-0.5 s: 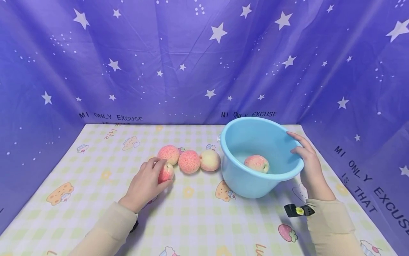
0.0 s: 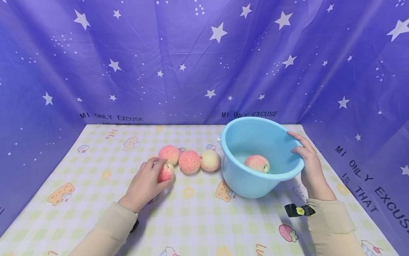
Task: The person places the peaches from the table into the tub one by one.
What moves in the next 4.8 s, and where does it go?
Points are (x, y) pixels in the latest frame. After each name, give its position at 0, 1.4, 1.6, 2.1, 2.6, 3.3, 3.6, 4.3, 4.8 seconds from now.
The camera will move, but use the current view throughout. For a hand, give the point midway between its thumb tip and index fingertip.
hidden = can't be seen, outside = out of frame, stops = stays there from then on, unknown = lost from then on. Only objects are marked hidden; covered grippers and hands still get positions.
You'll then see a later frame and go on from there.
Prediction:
pink and yellow peach with stem: (165, 172) (175, 165) (176, 163) (179, 160) (182, 159) (188, 156) (190, 153) (194, 144) (199, 138)
left hand: (174, 171) (184, 165) (185, 163) (187, 159) (191, 159) (198, 154) (201, 151) (204, 143) (209, 137)

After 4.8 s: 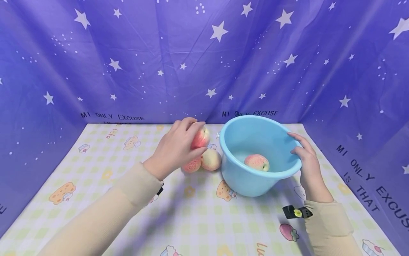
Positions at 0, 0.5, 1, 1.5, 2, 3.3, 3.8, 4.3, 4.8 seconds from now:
pink and yellow peach with stem: (200, 137) (205, 132) (215, 128) (223, 126) (235, 127) (251, 137) (256, 137) (258, 137) (238, 155)
left hand: (209, 136) (215, 131) (225, 127) (232, 125) (244, 126) (261, 135) (266, 134) (269, 135) (270, 133)

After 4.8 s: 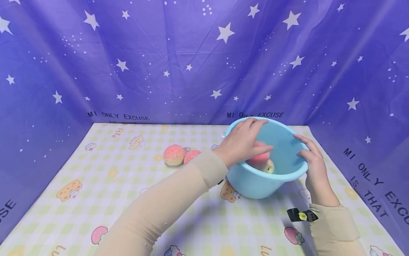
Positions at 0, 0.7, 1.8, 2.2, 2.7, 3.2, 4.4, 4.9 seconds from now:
left hand: (275, 135) (263, 128) (217, 115) (198, 119) (188, 130) (182, 147) (184, 154) (184, 154)

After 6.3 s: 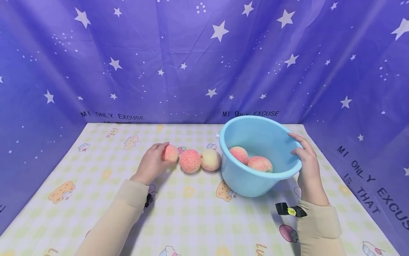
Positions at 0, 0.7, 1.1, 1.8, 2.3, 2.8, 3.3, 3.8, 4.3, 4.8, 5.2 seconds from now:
pink and yellow peach: (169, 154) (169, 149) (175, 140) (191, 130) (208, 126) (222, 121) (237, 118) (249, 120) (260, 123) (262, 127) (262, 128)
left hand: (176, 152) (174, 145) (181, 137) (196, 127) (213, 124) (227, 118) (242, 116) (256, 118) (268, 121) (270, 125) (271, 126)

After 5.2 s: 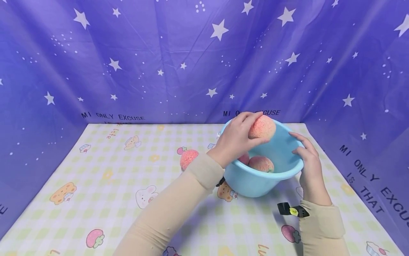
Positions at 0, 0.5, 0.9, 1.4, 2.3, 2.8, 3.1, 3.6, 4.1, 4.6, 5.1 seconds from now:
pink and yellow peach: (262, 129) (267, 166) stops
left hand: (272, 126) (272, 128) (271, 128) (260, 121) (226, 119) (215, 131) (210, 140) (207, 152) (207, 158) (203, 160) (201, 158)

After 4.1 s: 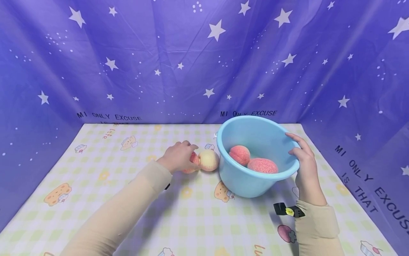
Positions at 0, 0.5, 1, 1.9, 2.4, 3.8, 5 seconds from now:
speckled pink peach: (189, 162) (189, 162) (188, 160) (189, 154) (195, 142) (241, 121) (259, 129)
left hand: (204, 159) (200, 161) (198, 159) (198, 152) (205, 141) (253, 118) (274, 127)

